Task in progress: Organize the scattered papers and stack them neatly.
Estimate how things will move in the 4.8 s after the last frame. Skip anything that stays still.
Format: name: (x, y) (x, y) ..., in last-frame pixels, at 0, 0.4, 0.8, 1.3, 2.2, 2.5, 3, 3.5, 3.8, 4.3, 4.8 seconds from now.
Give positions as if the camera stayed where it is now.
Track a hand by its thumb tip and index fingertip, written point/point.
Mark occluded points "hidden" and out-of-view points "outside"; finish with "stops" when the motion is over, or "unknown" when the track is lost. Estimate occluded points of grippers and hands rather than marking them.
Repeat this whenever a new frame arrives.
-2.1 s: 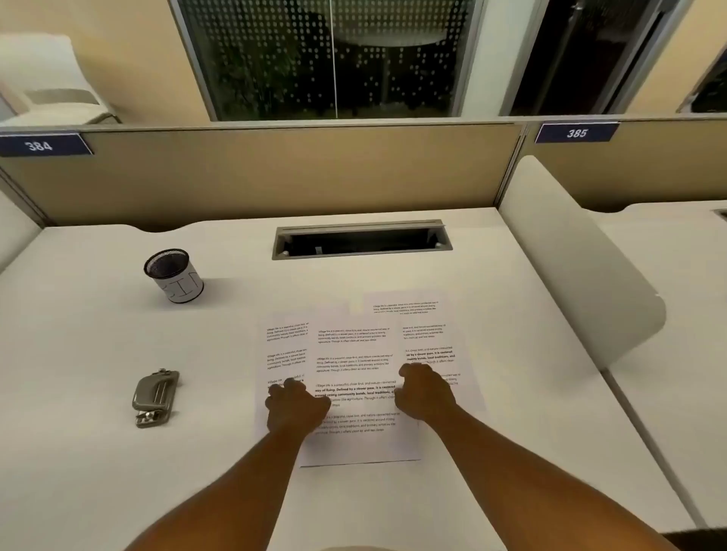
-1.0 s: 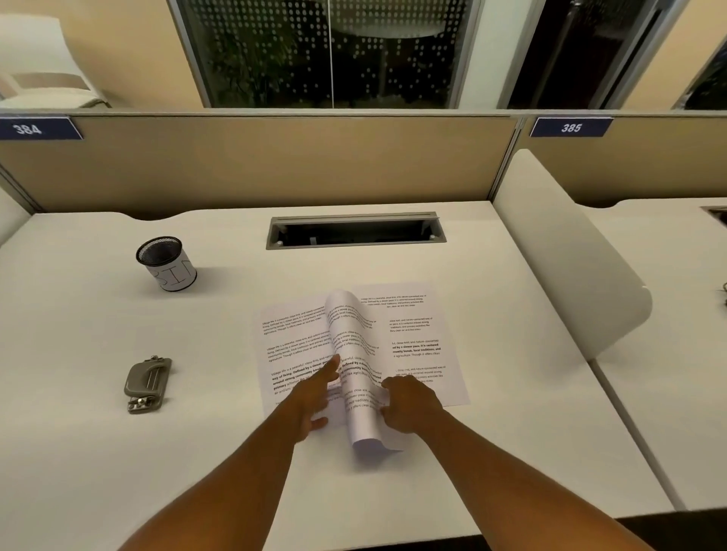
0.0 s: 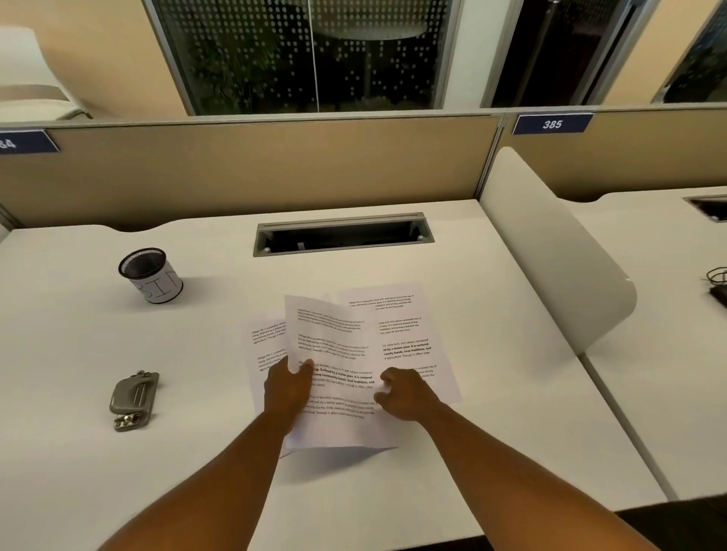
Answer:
printed paper sheet: (337, 375) (338, 349) (352, 337) (394, 323) (392, 348) (388, 344) (378, 345) (368, 351) (351, 325) (331, 322) (326, 323)
printed paper sheet: (269, 354) (269, 354) (269, 354) (269, 354) (269, 354) (332, 295) (321, 303) (306, 314) (290, 282) (279, 254) (310, 302)
left hand: (309, 358)/(306, 354) (315, 341)/(313, 339) (322, 334)/(321, 336) (328, 338)/(332, 340) (348, 306)/(317, 301) (288, 321)/(235, 351) (297, 339)/(246, 363) (257, 336)/(249, 346) (234, 313)/(237, 321) (260, 296)/(265, 299) (291, 300)/(298, 306)
right hand: (376, 395)/(383, 378) (373, 349)/(383, 361) (384, 338)/(387, 334) (440, 328)/(438, 324) (434, 346)/(434, 346) (431, 343)/(432, 344) (424, 342)/(416, 339) (418, 347)/(408, 344) (390, 331)/(389, 326) (357, 316)/(362, 309) (357, 320)/(356, 314)

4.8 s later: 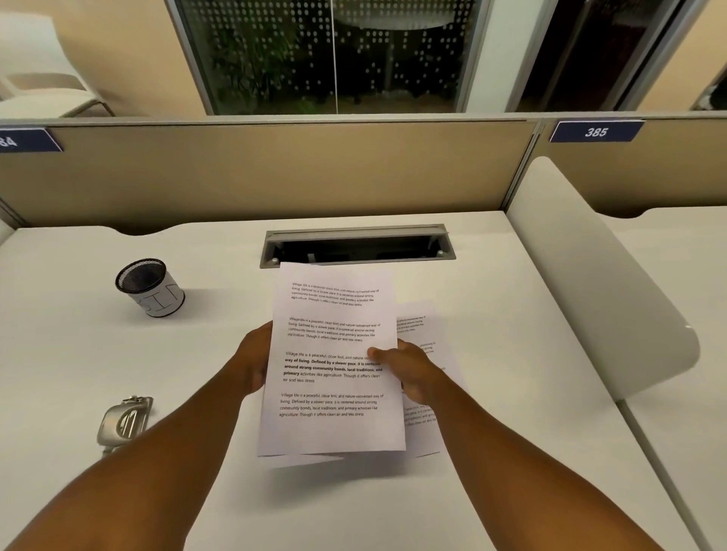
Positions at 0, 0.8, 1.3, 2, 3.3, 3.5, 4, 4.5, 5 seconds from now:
printed paper sheet: (334, 356) (333, 368) (347, 340) (413, 328) (439, 341) (438, 341) (416, 338) (388, 345) (372, 312)
printed paper sheet: (301, 459) (315, 450) (324, 445) (362, 324) hidden hidden hidden hidden hidden
printed paper sheet: (421, 364) (421, 364) (421, 364) (421, 364) (423, 410) (425, 413) (362, 342) hidden hidden
left hand: (296, 329)/(304, 335) (302, 326)/(313, 329) (318, 304)/(327, 305) (336, 352)/(331, 354) (373, 390)/(348, 385) (367, 390)/(352, 382) (345, 350)/(354, 350) (326, 322)/(343, 333) (347, 309)/(342, 300)
right hand: (368, 354)/(367, 345) (367, 356)/(377, 351) (379, 344)/(379, 340) (457, 346)/(456, 336) (479, 364)/(478, 354) (480, 365)/(478, 353) (455, 363)/(450, 348) (431, 346)/(432, 337) (409, 310)/(416, 299)

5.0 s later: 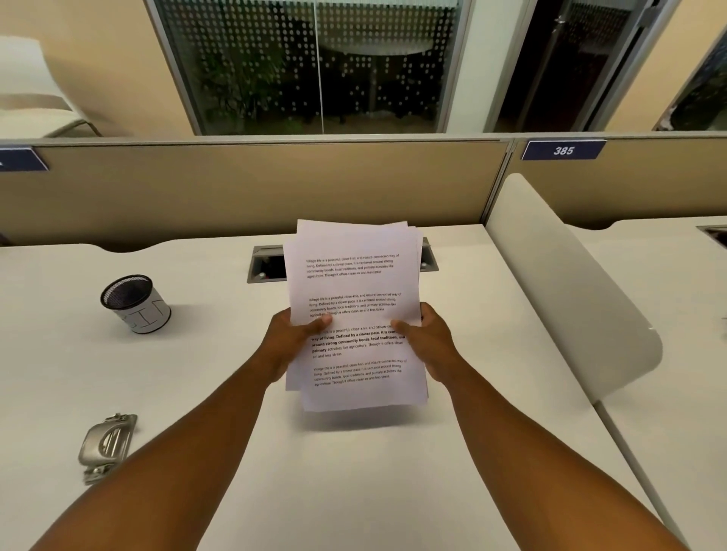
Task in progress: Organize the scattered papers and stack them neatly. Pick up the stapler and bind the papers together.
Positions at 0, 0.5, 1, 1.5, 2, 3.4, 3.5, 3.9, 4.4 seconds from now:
printed paper sheet: (357, 322) (365, 322) (353, 311) (357, 319) (355, 320) (369, 292) (370, 290) (378, 290) (364, 281)
left hand: (333, 320)/(327, 311) (334, 352)/(335, 339) (329, 325)/(323, 306) (334, 327)/(332, 310) (328, 323)/(326, 312) (310, 312)/(303, 309) (305, 311)/(294, 305) (301, 316)/(281, 307) (327, 314)/(315, 293)
right hand: (392, 319)/(399, 309) (400, 318)/(411, 313) (388, 317)/(396, 305) (389, 333)/(397, 310) (395, 335)/(400, 315) (401, 316)/(406, 302) (401, 316)/(406, 300) (402, 323)/(410, 305) (383, 325)/(390, 307)

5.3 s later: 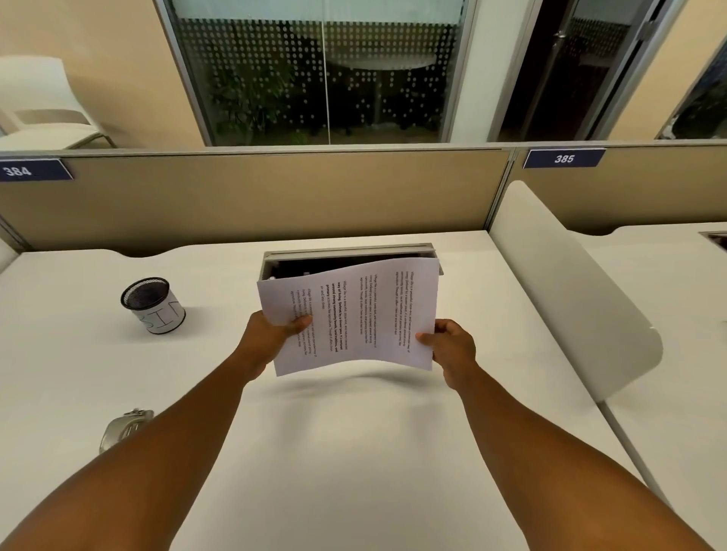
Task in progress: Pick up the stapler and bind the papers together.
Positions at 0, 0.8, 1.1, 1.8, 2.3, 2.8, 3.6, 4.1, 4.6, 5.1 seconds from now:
printed paper sheet: (353, 315) (359, 333) (361, 335) (359, 336) (368, 310) (362, 288) (349, 290) (369, 305) (366, 321) (368, 319)
left hand: (309, 319)/(302, 305) (308, 339)/(302, 326) (310, 338)/(305, 325) (304, 349)/(304, 340) (294, 318)/(287, 320) (323, 299)/(314, 288) (325, 300)/(322, 290) (338, 306)/(338, 296) (336, 322)/(334, 310) (334, 315)/(333, 308)
right hand: (420, 340)/(424, 329) (424, 350)/(427, 336) (424, 351)/(428, 335) (427, 341)/(427, 334) (430, 336)/(431, 324) (410, 338)/(414, 318) (415, 344)/(423, 334) (409, 348)/(414, 338) (411, 347)/(415, 337) (409, 340)/(413, 327)

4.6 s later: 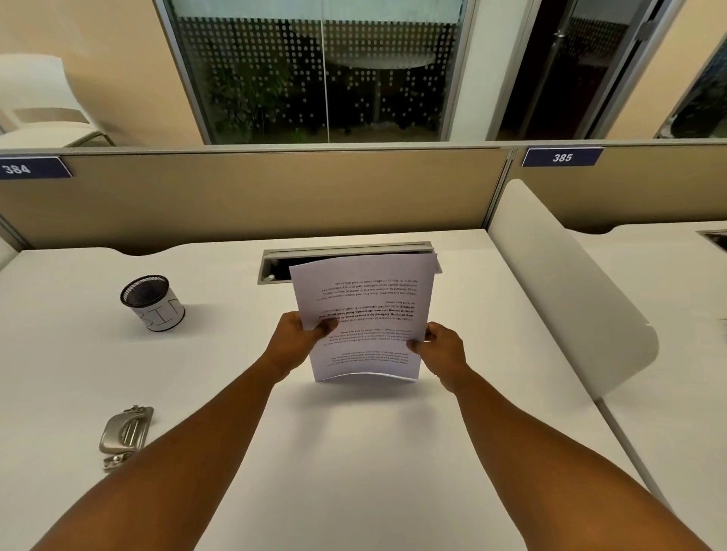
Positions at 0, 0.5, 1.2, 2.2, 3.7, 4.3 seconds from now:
printed paper sheet: (365, 318) (367, 316) (364, 316) (383, 271) (360, 311) (362, 334)
left hand: (335, 319)/(333, 307) (333, 312)/(332, 305) (334, 313)/(333, 307) (325, 305)/(323, 297) (299, 312)/(299, 305) (303, 329)/(302, 318)
right hand: (410, 344)/(413, 334) (408, 337)/(412, 324) (405, 328)/(407, 319) (393, 320)/(397, 301) (419, 348)/(426, 333) (420, 352)/(427, 339)

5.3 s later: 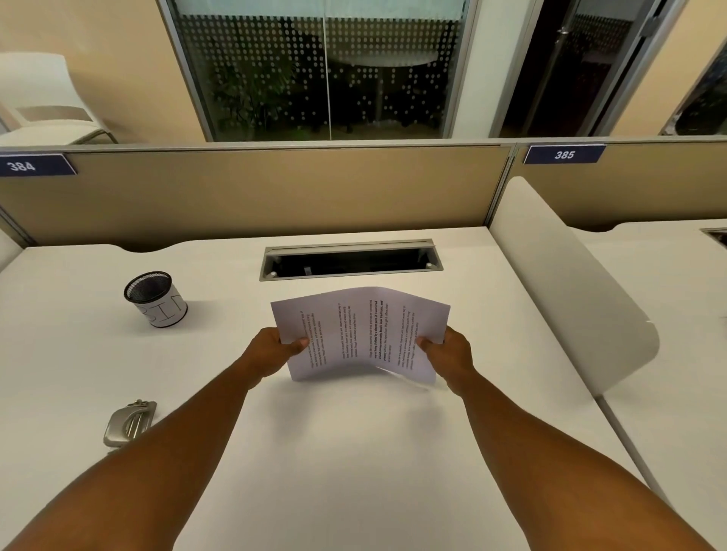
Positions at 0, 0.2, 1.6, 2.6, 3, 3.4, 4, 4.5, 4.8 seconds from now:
printed paper sheet: (362, 329) (362, 333) (367, 278) (354, 291) (363, 314) (369, 330) (373, 339) (366, 341) (350, 344)
left hand: (308, 339)/(306, 329) (305, 338)/(303, 331) (327, 291)/(324, 286) (315, 287)/(322, 282) (326, 300)/(330, 296) (332, 309)/(334, 308) (311, 318)/(308, 314) (243, 340)/(242, 337) (200, 356)/(195, 353)
right hand: (421, 340)/(424, 329) (422, 336)/(423, 326) (405, 330)/(408, 311) (409, 337)/(414, 330) (404, 330)/(405, 327) (403, 330)/(405, 325) (410, 338)/(408, 330) (404, 344)/(401, 336) (388, 344)/(384, 337)

